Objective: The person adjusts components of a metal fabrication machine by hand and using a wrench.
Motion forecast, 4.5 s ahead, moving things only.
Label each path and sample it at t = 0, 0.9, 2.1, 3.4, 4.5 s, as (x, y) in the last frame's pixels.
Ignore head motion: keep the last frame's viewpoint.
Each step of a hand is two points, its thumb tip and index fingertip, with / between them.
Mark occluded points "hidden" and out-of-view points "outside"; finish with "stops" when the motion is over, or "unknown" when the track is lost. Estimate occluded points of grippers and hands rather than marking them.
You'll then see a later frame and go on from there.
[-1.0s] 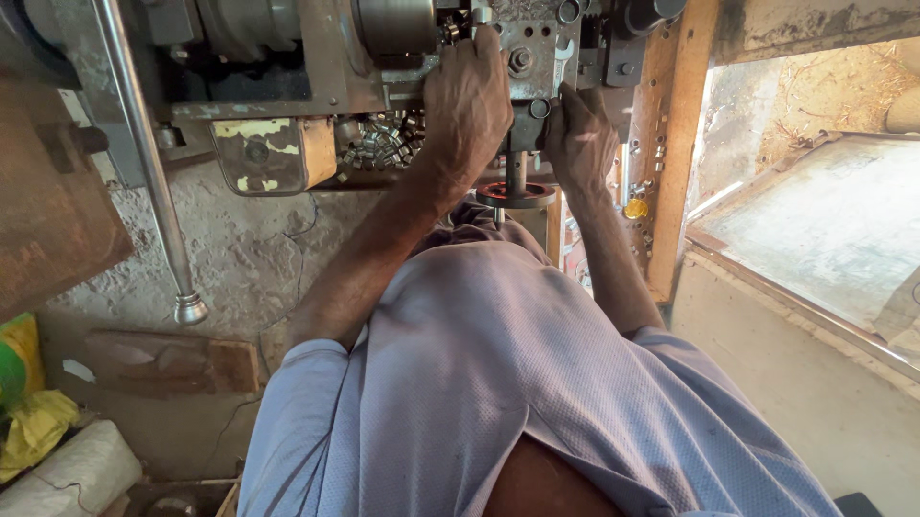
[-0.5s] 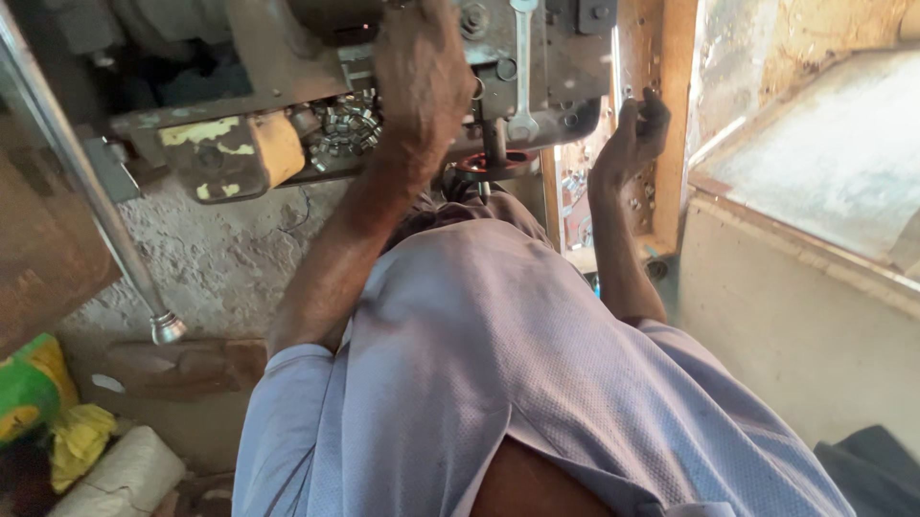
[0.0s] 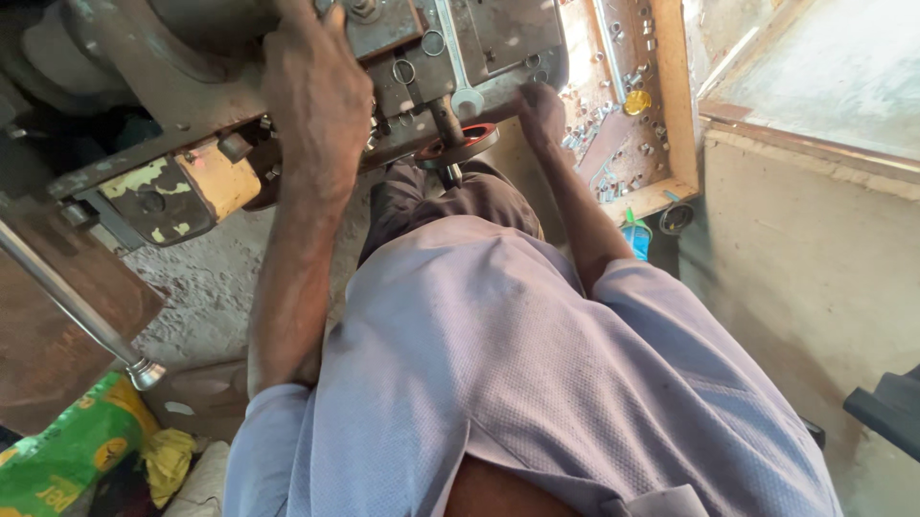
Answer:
left hand: (339, 20)/(309, 6) (367, 293)/(363, 299) (452, 157)/(427, 77) (394, 101)/(347, 35) (400, 97)/(343, 5)
right hand: (520, 94)/(523, 87) (495, 15)/(496, 16) (465, 168)/(462, 128) outside (390, 12)/outside

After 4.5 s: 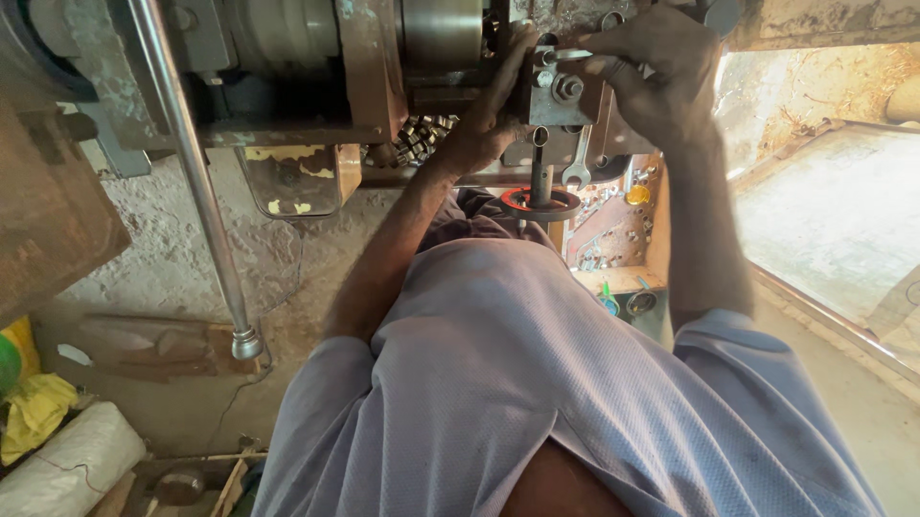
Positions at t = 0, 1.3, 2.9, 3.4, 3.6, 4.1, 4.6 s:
steel L-shaped hex wrench: (572, 55) (601, 42) hidden hidden hidden (595, 47) (578, 47)
right hand: (597, 65)/(595, 44) (762, 9)/outside unknown

